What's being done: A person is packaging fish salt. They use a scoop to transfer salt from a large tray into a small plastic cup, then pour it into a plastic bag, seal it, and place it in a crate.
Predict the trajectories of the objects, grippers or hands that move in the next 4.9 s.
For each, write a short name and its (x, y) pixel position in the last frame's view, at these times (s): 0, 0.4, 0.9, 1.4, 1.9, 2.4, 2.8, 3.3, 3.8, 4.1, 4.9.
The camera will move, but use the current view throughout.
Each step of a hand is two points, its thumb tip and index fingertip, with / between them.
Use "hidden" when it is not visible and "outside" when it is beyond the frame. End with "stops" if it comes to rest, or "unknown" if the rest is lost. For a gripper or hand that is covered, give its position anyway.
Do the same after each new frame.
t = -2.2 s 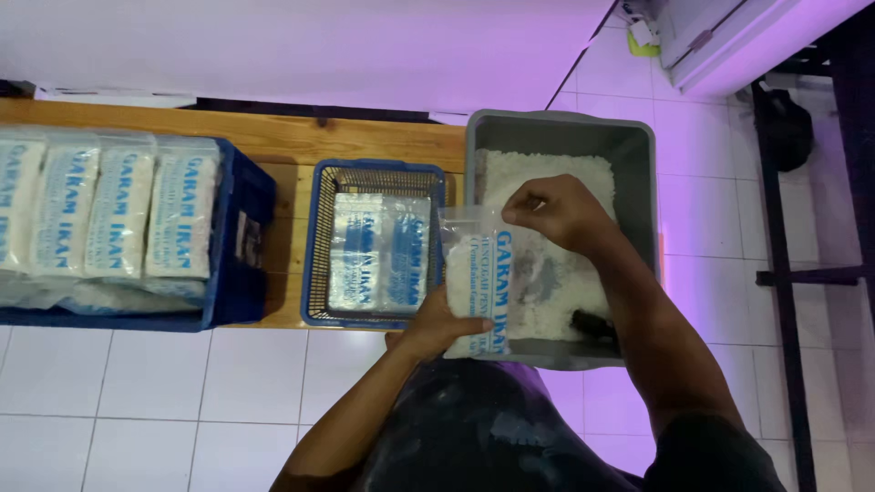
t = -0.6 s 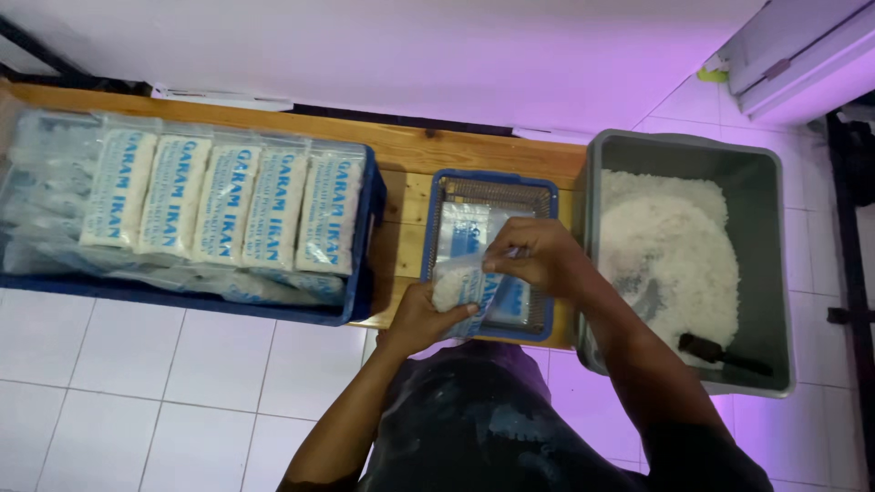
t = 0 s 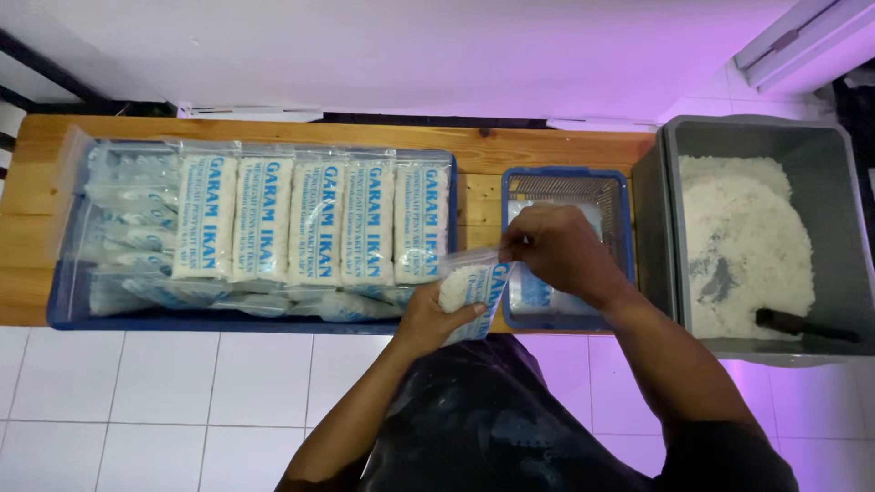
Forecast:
filled Garam Ikan salt bag: (472, 291) (442, 290) (380, 291) (243, 295) (149, 248) (98, 238) (96, 238) (106, 228) (108, 228) (115, 229) (96, 233)
left hand: (483, 312)/(480, 284) (454, 309)/(453, 280) (393, 309)/(392, 281) (267, 312)/(271, 287) (179, 257)/(178, 234) (133, 245)/(139, 223) (131, 251)/(142, 228) (141, 241)/(154, 222) (161, 246)/(168, 226) (159, 246)/(167, 228) (139, 244)/(143, 228)
right hand: (499, 257)/(510, 251) (462, 254)/(468, 247) (382, 246)/(399, 235) (238, 248)/(250, 239) (157, 187)/(165, 181) (86, 187)/(86, 172) (67, 191)/(73, 180) (69, 185)/(78, 178) (28, 191)/(45, 176) (47, 190)/(67, 184) (55, 186)/(67, 174)

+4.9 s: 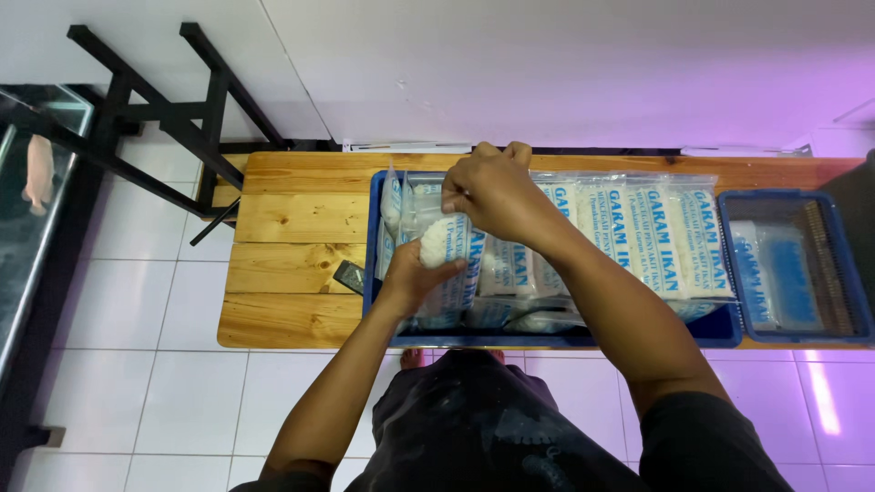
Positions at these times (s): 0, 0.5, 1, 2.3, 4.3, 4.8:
filled Garam Ikan salt bag: (448, 254) (444, 251) (446, 248) (462, 238) (455, 238) (455, 238)
left hand: (472, 264)/(462, 250) (466, 256)/(452, 244) (468, 251)/(459, 237) (477, 203)/(454, 202) (659, 262)/(668, 230) (797, 267)/(792, 231)
right hand: (444, 211)/(455, 201) (454, 202)/(461, 196) (470, 198)/(481, 195) (460, 275)/(460, 273) (652, 271)/(648, 242) (711, 317)/(711, 289)

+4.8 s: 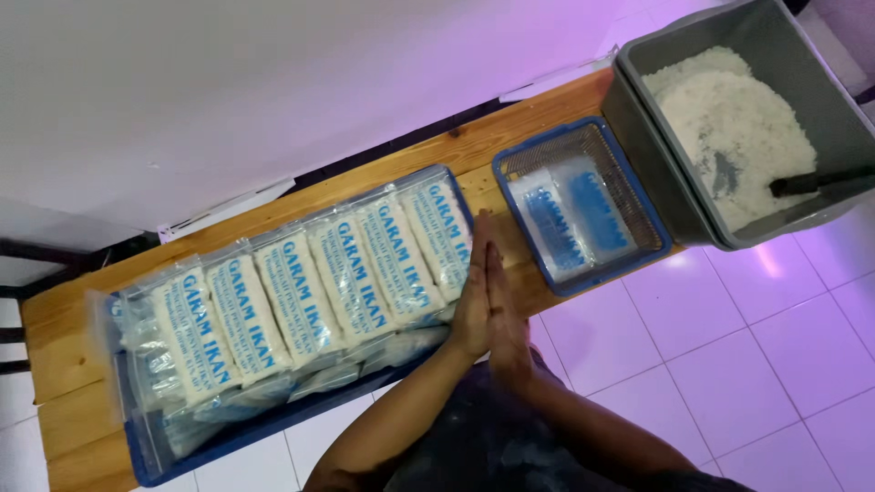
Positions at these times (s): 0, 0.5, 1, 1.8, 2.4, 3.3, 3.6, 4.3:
clear zip bag with blue print: (592, 209) (592, 209) (578, 205) (626, 184) outside (772, 156) (758, 149) (754, 163)
black scoop: (809, 182) (809, 182) (809, 182) (809, 182) (799, 187) (784, 194) (768, 197) (728, 210)
left hand: (472, 263)/(477, 216) (553, 220)/(579, 198) (547, 223)/(563, 218) (636, 194)/(566, 182) outside/(850, 94) (784, 174)/(734, 133) (774, 166)/(715, 131) (764, 182)/(717, 142)
right hand: (476, 308)/(479, 274) (573, 202)/(573, 180) (566, 231)/(575, 222) (644, 224)/(639, 223) outside (791, 180)/(793, 178) (785, 186)/(787, 189) (741, 201)/(728, 202)

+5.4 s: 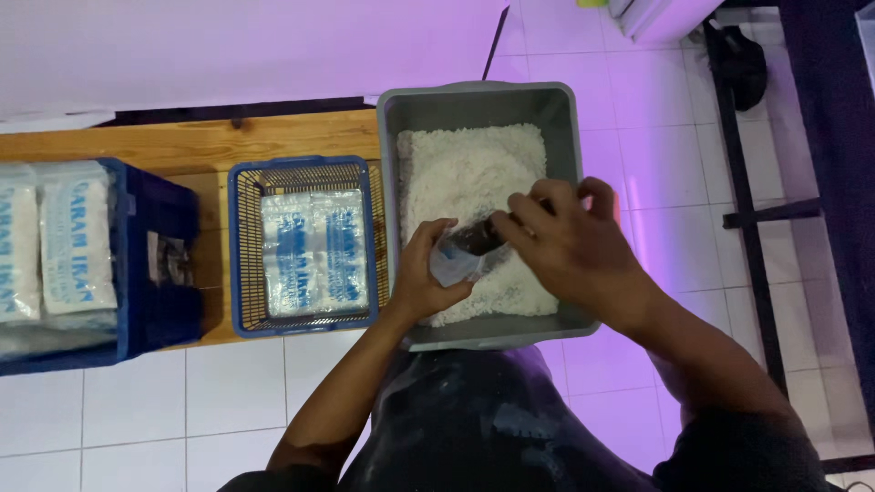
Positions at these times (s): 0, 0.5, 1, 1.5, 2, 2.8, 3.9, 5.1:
clear zip bag with blue print: (453, 260) (429, 277) (436, 277) (446, 274) (424, 280) (437, 276) stops
black scoop: (483, 236) (496, 255) (493, 263) (476, 249) (521, 210) (496, 258) (462, 268) (517, 244)
left hand: (471, 274)/(453, 217) (453, 294)/(426, 235) (455, 297)/(435, 239) (466, 291)/(452, 231) (446, 295)/(425, 242) (456, 298)/(439, 238) (458, 292)/(422, 248) (456, 294)/(435, 242)
right hand: (517, 234)/(511, 226) (514, 250)/(513, 246) (507, 255)/(500, 246) (506, 245)/(504, 237) (547, 217)/(548, 203) (513, 250)/(505, 246) (494, 270)/(482, 258) (542, 244)/(535, 231)

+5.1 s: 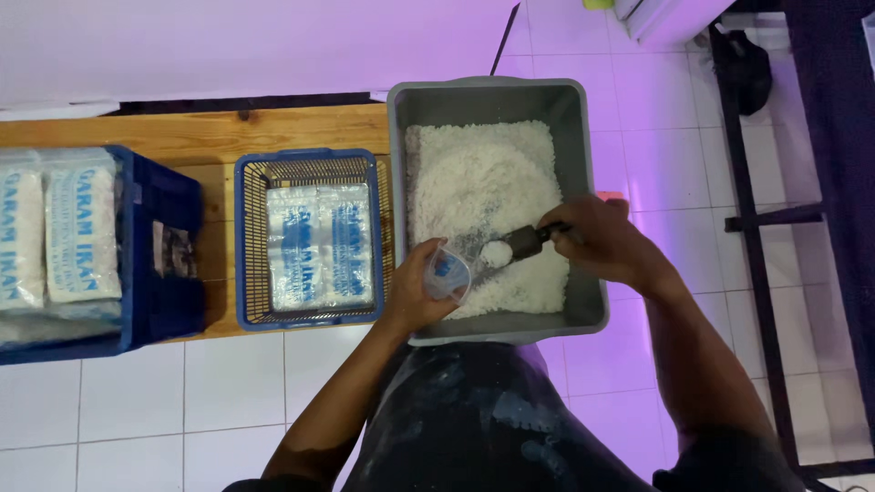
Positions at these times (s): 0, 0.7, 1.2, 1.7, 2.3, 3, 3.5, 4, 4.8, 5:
clear zip bag with blue print: (446, 275) (443, 271) (433, 282) (441, 282) (454, 268) (416, 287) (423, 301) (459, 276) (427, 277) (428, 277)
black scoop: (525, 242) (501, 231) (464, 255) (506, 254) (465, 260) (510, 278) (478, 287) (516, 241) (500, 228) (460, 266)
left hand: (463, 290)/(443, 237) (461, 282)/(439, 234) (453, 299)/(435, 245) (460, 299)/(441, 251) (470, 282)/(456, 233) (445, 293)/(418, 256) (442, 307)/(423, 268) (474, 295)/(455, 247) (450, 284)/(425, 243) (451, 284)/(429, 242)
right hand: (551, 242)/(544, 229) (528, 240)/(526, 221) (468, 256)/(464, 247) (522, 245)/(514, 241) (484, 259)/(486, 258) (527, 273)/(528, 273) (494, 280)/(492, 275) (547, 244)/(539, 229) (518, 229)/(515, 217) (472, 259)/(471, 252)

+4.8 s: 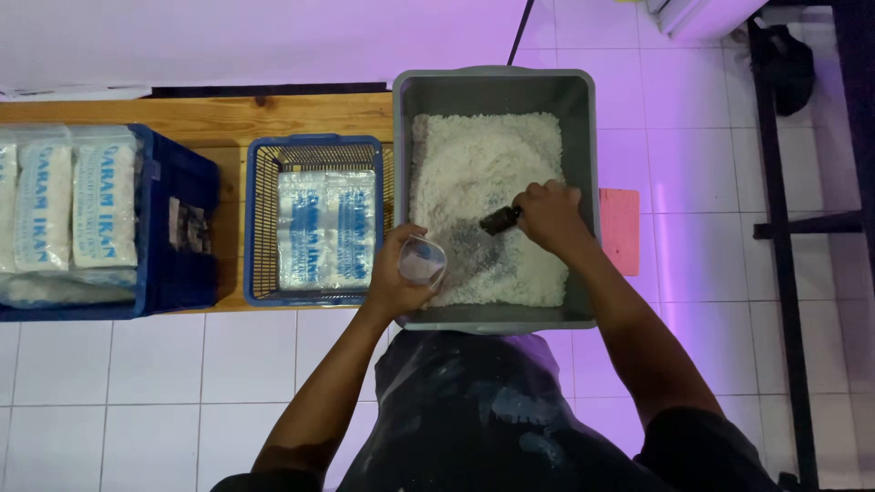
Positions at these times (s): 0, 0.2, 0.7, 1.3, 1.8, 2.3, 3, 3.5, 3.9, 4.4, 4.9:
clear zip bag with blue print: (421, 261) (421, 260) (432, 267) (443, 262) (430, 265) (421, 258) (444, 268) (443, 261) (432, 261) (425, 262) (439, 267)
black scoop: (503, 219) (463, 255) (494, 246) (457, 252) (494, 209) (457, 257) (520, 224) (451, 258) (512, 214) (457, 274) (515, 225)
left hand: (443, 269)/(420, 227) (444, 268)/(424, 226) (449, 279)/(435, 236) (457, 280)/(445, 233) (448, 278)/(431, 235) (444, 267)/(425, 226) (458, 286)/(447, 243) (458, 277)/(448, 234) (450, 270)/(434, 230) (445, 270)/(427, 230) (455, 281)/(441, 237)
right hand: (521, 220)/(519, 208) (475, 249)/(474, 242) (512, 237)/(504, 229) (483, 246)/(480, 242) (524, 213)/(518, 198) (460, 256)/(457, 246) (545, 223)/(539, 212) (473, 260)/(477, 259) (535, 217)/(533, 205) (462, 270)/(462, 266) (541, 222)/(535, 211)

